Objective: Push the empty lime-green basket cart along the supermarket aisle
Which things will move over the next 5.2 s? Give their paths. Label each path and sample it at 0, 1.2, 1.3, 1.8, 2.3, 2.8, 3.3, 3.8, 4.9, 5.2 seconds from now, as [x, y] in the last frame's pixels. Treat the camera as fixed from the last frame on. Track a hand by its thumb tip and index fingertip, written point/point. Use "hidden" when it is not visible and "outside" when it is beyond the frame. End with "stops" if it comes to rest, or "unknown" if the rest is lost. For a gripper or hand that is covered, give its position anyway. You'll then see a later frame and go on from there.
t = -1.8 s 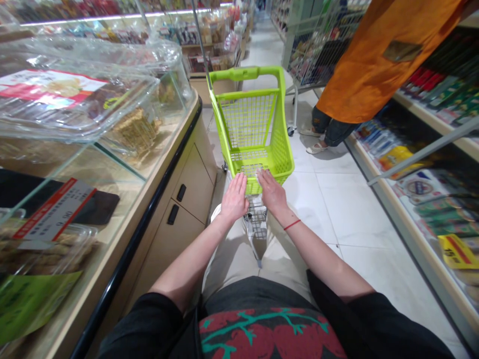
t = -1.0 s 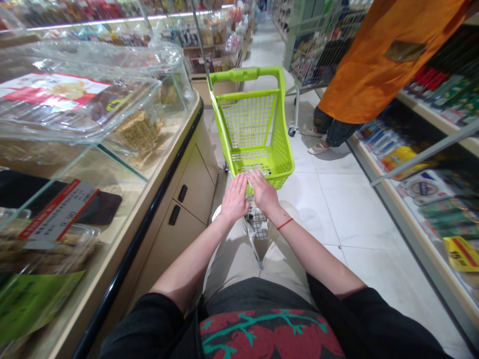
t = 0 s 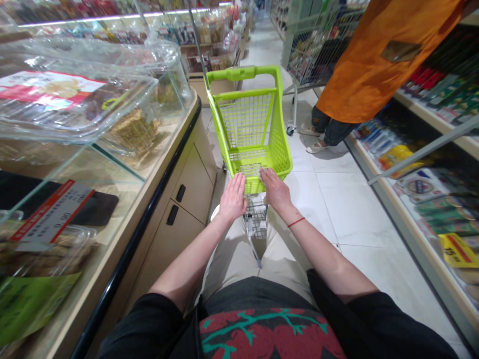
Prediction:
lime-green basket cart: [251, 135] [250, 134] [250, 134] [249, 134] [249, 134] [249, 135] [247, 134] [248, 136] [265, 139] [273, 138]
small white wipe: [263, 173] [265, 172] [253, 174] [277, 170] [244, 174] [274, 171] [274, 172] [265, 175] [278, 148] [278, 152]
left hand: [243, 199]/[245, 176] [243, 200]/[244, 176] [243, 200]/[243, 176] [242, 200]/[243, 177] [242, 200]/[241, 176] [240, 199]/[241, 177] [237, 198]/[236, 177] [228, 197]/[227, 175] [249, 191]/[241, 172] [242, 187]/[235, 170]
right hand: [267, 182]/[259, 171] [272, 182]/[262, 170] [257, 184]/[247, 172] [281, 180]/[272, 169] [248, 184]/[237, 174] [285, 183]/[270, 169] [283, 182]/[271, 171] [271, 183]/[262, 173] [280, 151]/[273, 148] [280, 156]/[275, 152]

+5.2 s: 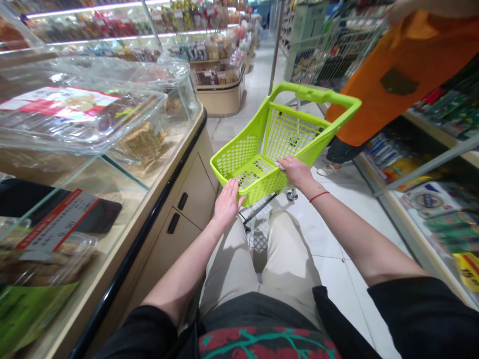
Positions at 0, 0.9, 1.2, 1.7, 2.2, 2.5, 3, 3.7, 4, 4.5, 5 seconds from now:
lime-green basket cart: [275, 150] [289, 160] [291, 160] [295, 162] [295, 163] [295, 164] [295, 162] [295, 162] stops
small white wipe: [280, 164] [269, 172] [247, 166] [237, 177] [252, 177] [239, 176] [275, 173] [276, 174] [280, 172] [270, 174] [296, 170]
left hand: [244, 197]/[237, 180] [225, 185]/[223, 173] [226, 191]/[228, 174] [232, 193]/[231, 176] [235, 194]/[234, 176] [236, 194]/[233, 176] [237, 196]/[235, 176] [238, 197]/[240, 177] [243, 197]/[243, 176] [246, 196]/[250, 176] [249, 196]/[250, 176]
right hand: [282, 167]/[277, 163] [273, 176]/[266, 170] [250, 167]/[246, 161] [242, 183]/[236, 171] [249, 183]/[250, 171] [240, 183]/[234, 174] [278, 181]/[271, 169] [281, 183]/[272, 171] [284, 183]/[276, 169] [277, 184]/[268, 172] [302, 180]/[293, 166]

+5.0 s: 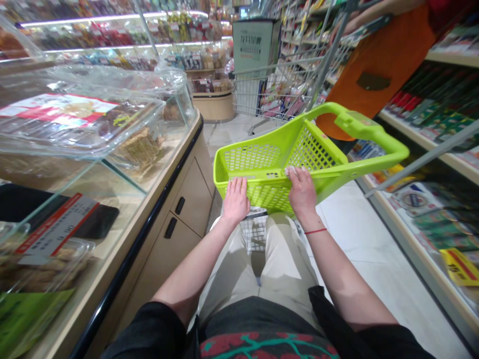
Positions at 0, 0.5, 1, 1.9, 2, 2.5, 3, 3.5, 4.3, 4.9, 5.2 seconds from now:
lime-green basket cart: [285, 166] [279, 163] [277, 164] [277, 164] [276, 163] [275, 163] stops
small white wipe: [290, 172] [267, 172] [294, 166] [309, 161] [305, 162] [279, 171] [308, 160] [302, 164] [272, 170] [290, 164] [290, 165]
left hand: [246, 198]/[246, 179] [248, 198]/[252, 178] [247, 197]/[250, 178] [253, 196]/[259, 176] [253, 196]/[258, 176] [262, 194]/[268, 174] stops
right hand: [296, 181]/[287, 169] [275, 183]/[265, 171] [300, 175]/[291, 164] [314, 169]/[306, 160] [311, 171]/[303, 160] [287, 178]/[276, 170] [312, 169]/[304, 159] [310, 171]/[298, 163] [279, 181]/[270, 169] [293, 176]/[283, 164] [296, 177]/[287, 163]

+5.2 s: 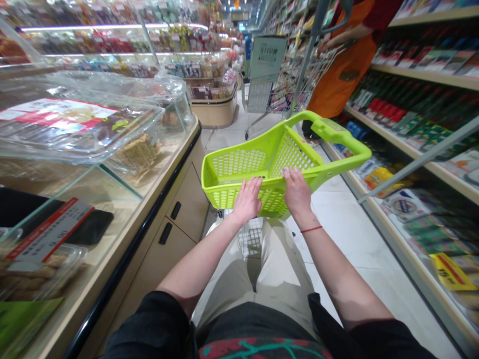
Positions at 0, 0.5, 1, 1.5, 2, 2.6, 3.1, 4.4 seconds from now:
small white wipe: [285, 172] [275, 176] [289, 171] [299, 171] [276, 175] [305, 168] [263, 179] [304, 167]
right hand: [291, 183]/[282, 170] [284, 185]/[274, 174] [293, 183]/[285, 169] [306, 177]/[297, 168] [281, 183]/[274, 173] [307, 172]/[303, 166] [266, 187]/[260, 178] [308, 175]/[303, 165]

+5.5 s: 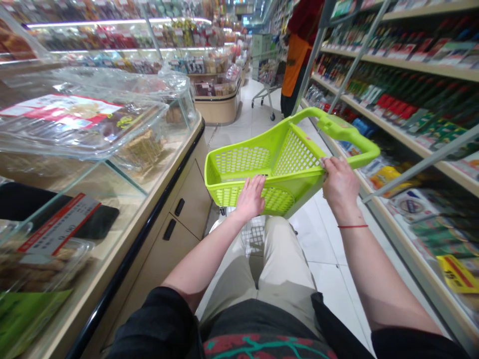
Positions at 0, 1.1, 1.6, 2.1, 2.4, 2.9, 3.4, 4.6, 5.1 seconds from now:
small white wipe: [323, 163] [327, 162] [330, 160] [318, 164] [308, 168] [327, 162] [316, 165] [290, 173] [276, 174]
right hand: [327, 169]/[322, 159] [331, 171]/[325, 159] [339, 171]/[328, 159] [324, 175]/[317, 162] [318, 179]/[307, 165] [330, 174]/[325, 158] [326, 176]/[317, 163] [294, 184]/[288, 170] [283, 185]/[274, 172]

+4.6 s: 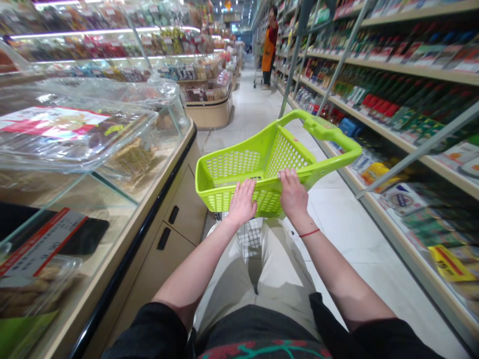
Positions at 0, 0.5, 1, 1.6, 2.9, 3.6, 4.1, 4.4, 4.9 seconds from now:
small white wipe: [281, 175] [268, 176] [259, 179] [283, 173] [237, 184] [256, 181] [254, 182] [270, 178] [239, 185]
left hand: [253, 202]/[256, 181] [252, 202]/[256, 181] [253, 202]/[256, 181] [246, 204]/[244, 181] [238, 206]/[234, 184] stops
right hand: [286, 185]/[280, 172] [275, 187]/[266, 175] [263, 191]/[256, 179] [289, 183]/[283, 170] [240, 196]/[233, 185] [261, 193]/[255, 180] [262, 192]/[254, 181] [275, 190]/[268, 177] [244, 196]/[237, 184]

